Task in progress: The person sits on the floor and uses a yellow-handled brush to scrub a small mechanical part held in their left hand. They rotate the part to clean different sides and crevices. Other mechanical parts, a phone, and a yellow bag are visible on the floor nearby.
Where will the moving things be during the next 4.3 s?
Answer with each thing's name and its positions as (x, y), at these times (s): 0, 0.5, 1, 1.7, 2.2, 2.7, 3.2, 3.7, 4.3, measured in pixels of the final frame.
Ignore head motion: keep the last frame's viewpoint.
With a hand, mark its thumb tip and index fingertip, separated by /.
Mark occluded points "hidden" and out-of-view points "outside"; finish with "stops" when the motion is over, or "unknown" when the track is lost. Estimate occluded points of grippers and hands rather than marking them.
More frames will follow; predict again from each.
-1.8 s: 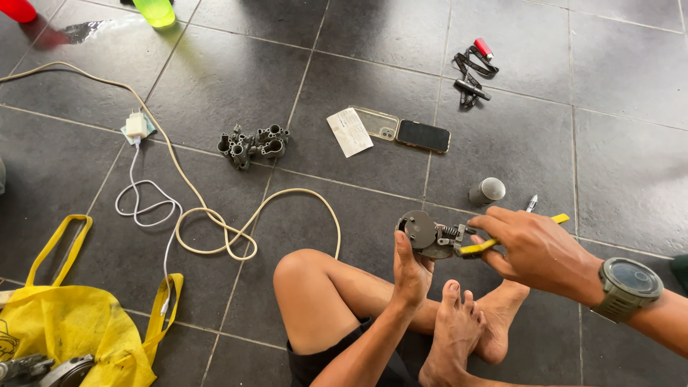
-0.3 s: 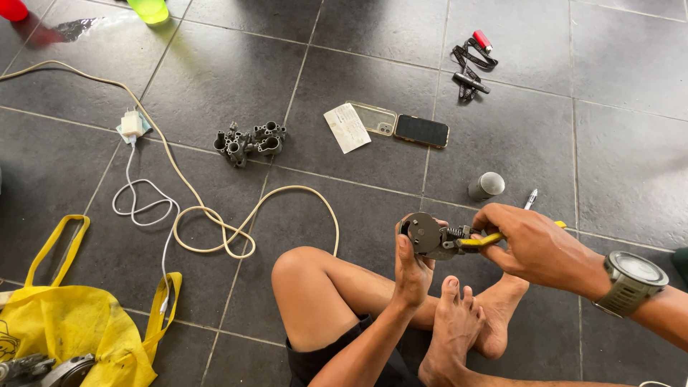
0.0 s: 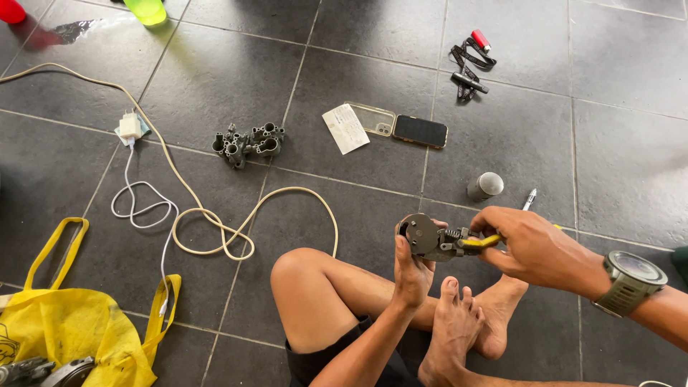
gray metal part with round plate and spring: (431, 238) (431, 238) (429, 237) (430, 237) (448, 245) (518, 261) (533, 290) (540, 316) (521, 315)
yellow-handled brush: (505, 236) (498, 242) (498, 241) (497, 255) (517, 269) (601, 302) (640, 348) (612, 365) outside
left hand: (399, 238)/(424, 223) (398, 237)/(427, 223) (396, 233)/(438, 225) (395, 235)/(440, 225) (408, 240)/(446, 223) (471, 252)/(507, 226) (483, 278)/(530, 264) (489, 285)/(540, 287) (478, 273)/(541, 280)
right hand: (481, 250)/(477, 236) (482, 248)/(481, 245) (472, 245)/(505, 254) (468, 258)/(498, 268) (484, 267)/(505, 293) (563, 289)/(580, 327) (593, 332)/(628, 349) (573, 350)/(575, 331) outside

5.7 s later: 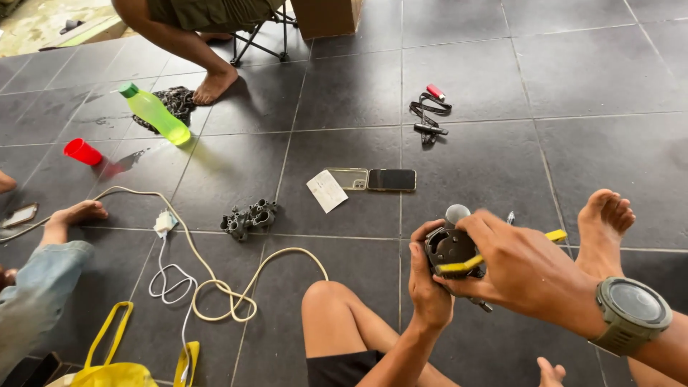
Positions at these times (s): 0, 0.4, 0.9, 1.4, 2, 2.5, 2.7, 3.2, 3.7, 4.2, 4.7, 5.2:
gray metal part with round plate and spring: (454, 256) (458, 256) (437, 273) (440, 318) (446, 343) (454, 358) (448, 368) (442, 378) (437, 386) outside outside outside
yellow-handled brush: (500, 254) (501, 264) (485, 285) (477, 330) (479, 355) (489, 373) (484, 380) outside outside outside outside outside
left hand: (412, 246)/(441, 225) (423, 242)/(457, 233) (406, 263)/(441, 251) (415, 312)/(438, 297) (420, 330)/(446, 338) (423, 337)/(458, 349) (418, 348)/(457, 363) (411, 362)/(443, 385) (409, 363)/outside (413, 366)/outside (408, 359)/(441, 349) (411, 369)/(448, 355)
right hand: (442, 286)/(464, 244) (444, 284)/(477, 258) (431, 307)/(457, 271) (425, 338)/(446, 307) (433, 357)/(448, 334) (439, 370)/(460, 338) (430, 378)/(455, 348) outside/(448, 365) outside/(439, 365) outside/(450, 364) outside/(488, 377) outside

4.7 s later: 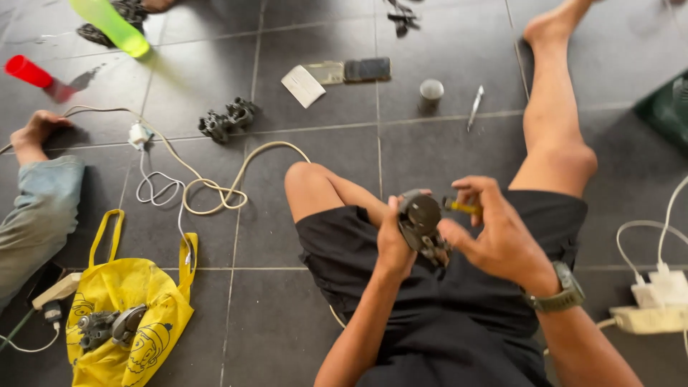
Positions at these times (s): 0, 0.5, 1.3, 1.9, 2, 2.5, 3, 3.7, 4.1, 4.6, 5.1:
gray metal part with round plate and spring: (423, 224) (424, 226) (431, 225) (425, 223) (421, 225) (419, 225) (392, 237) (389, 238) (396, 237) (399, 240) (388, 235)
yellow-handled brush: (469, 207) (492, 211) (498, 231) (495, 227) (512, 216) (502, 221) (465, 213) (450, 208) (471, 206) (459, 211) (440, 210)
left hand: (393, 200)/(421, 190) (395, 201)/(426, 189) (403, 199)/(434, 186) (396, 198)/(429, 186) (391, 198)/(423, 188) (387, 200)/(425, 189) (359, 210)/(404, 189) (355, 209)/(395, 179) (364, 208)/(406, 183) (371, 209)/(409, 188) (353, 209)/(397, 189)
right hand: (443, 224)/(460, 185) (478, 211)/(477, 199) (471, 232)/(469, 224) (464, 224)/(464, 226) (482, 209)/(481, 208) (475, 215)/(474, 211) (469, 217)/(460, 201) (455, 212)/(442, 200) (480, 210)/(466, 184) (470, 213)/(457, 194) (415, 222)/(421, 185)

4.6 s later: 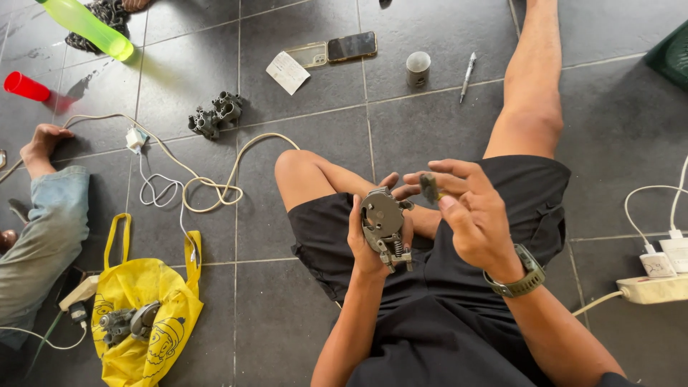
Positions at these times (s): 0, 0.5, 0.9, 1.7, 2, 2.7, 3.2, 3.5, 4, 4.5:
gray metal part with round plate and spring: (385, 226) (373, 221) (357, 224) (307, 244) (301, 247) (314, 244) (319, 245) (323, 243) (331, 242) (344, 235)
yellow-handled brush: (437, 193) (421, 193) (391, 191) (317, 214) (304, 216) (322, 210) (334, 214) (339, 211) (362, 207) (377, 209)
left hand: (353, 196)/(392, 171) (335, 198)/(379, 174) (320, 206)/(358, 180) (275, 219)/(316, 200) (271, 223)/(315, 206) (283, 217)/(326, 203) (289, 216)/(331, 202) (293, 216)/(334, 201) (302, 213)/(342, 198) (314, 209)/(349, 195)
right hand: (448, 195)/(435, 175) (397, 207)/(400, 169) (370, 200)/(369, 178) (303, 221)/(294, 207) (290, 230)/(279, 216) (312, 229)/(301, 209) (323, 228)/(309, 210) (329, 225)/(313, 209) (351, 224)/(340, 198) (365, 219)/(356, 195)

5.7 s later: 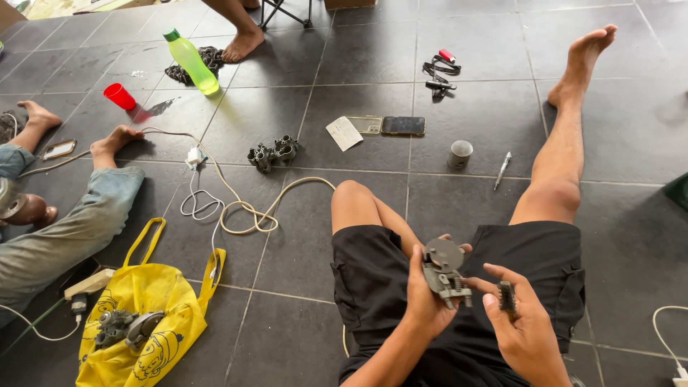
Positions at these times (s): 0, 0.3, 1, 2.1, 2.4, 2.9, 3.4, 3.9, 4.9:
gray metal part with round plate and spring: (445, 270) (434, 274) (406, 267) (419, 279) (411, 275) (409, 269) (408, 268) (409, 271) (407, 275)
yellow-handled brush: (506, 300) (474, 282) (461, 282) (467, 276) (463, 267) (455, 273) (441, 278) (450, 273) (441, 276)
left hand: (416, 246)/(449, 236) (407, 250)/(441, 239) (381, 245)/(411, 237) (400, 249)/(432, 250) (388, 244)/(420, 246) (385, 247)/(412, 241) (380, 245)/(409, 235) (387, 245)/(416, 243) (391, 245)/(422, 249)
right hand: (490, 296)/(470, 281) (459, 279)/(452, 246) (450, 278)/(437, 276) (451, 277)/(446, 266) (460, 269)/(456, 255) (455, 277)/(449, 264) (442, 281)/(436, 271) (448, 277)/(445, 269) (445, 283)/(438, 269)

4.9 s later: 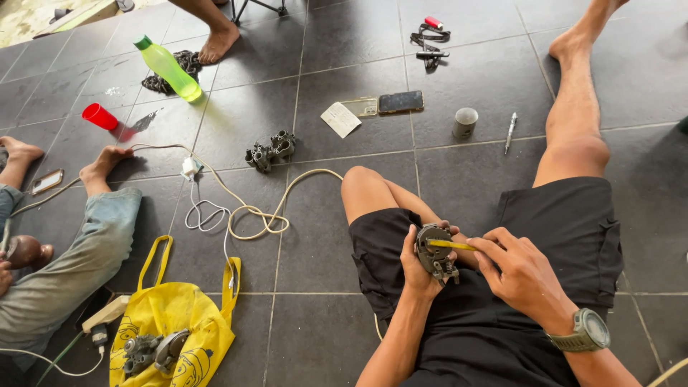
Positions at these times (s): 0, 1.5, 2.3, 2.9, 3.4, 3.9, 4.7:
gray metal part with round plate and spring: (435, 253) (441, 253) (443, 254) (445, 251) (450, 251) (449, 252) (455, 250)
yellow-handled brush: (474, 248) (480, 249) (484, 247) (482, 249) (498, 243) (485, 249) (489, 244)
left hand: (414, 224)/(448, 224) (421, 222)/(451, 225) (423, 221)/(457, 228) (424, 221)/(458, 230) (429, 221)/(457, 232) (430, 222)/(459, 230) (436, 224)/(460, 232)
right hand: (479, 255)/(469, 242) (481, 256)/(475, 244) (484, 252)/(478, 243) (481, 254)/(475, 246) (490, 248)/(489, 240) (477, 254)/(476, 246) (484, 249)/(483, 242)

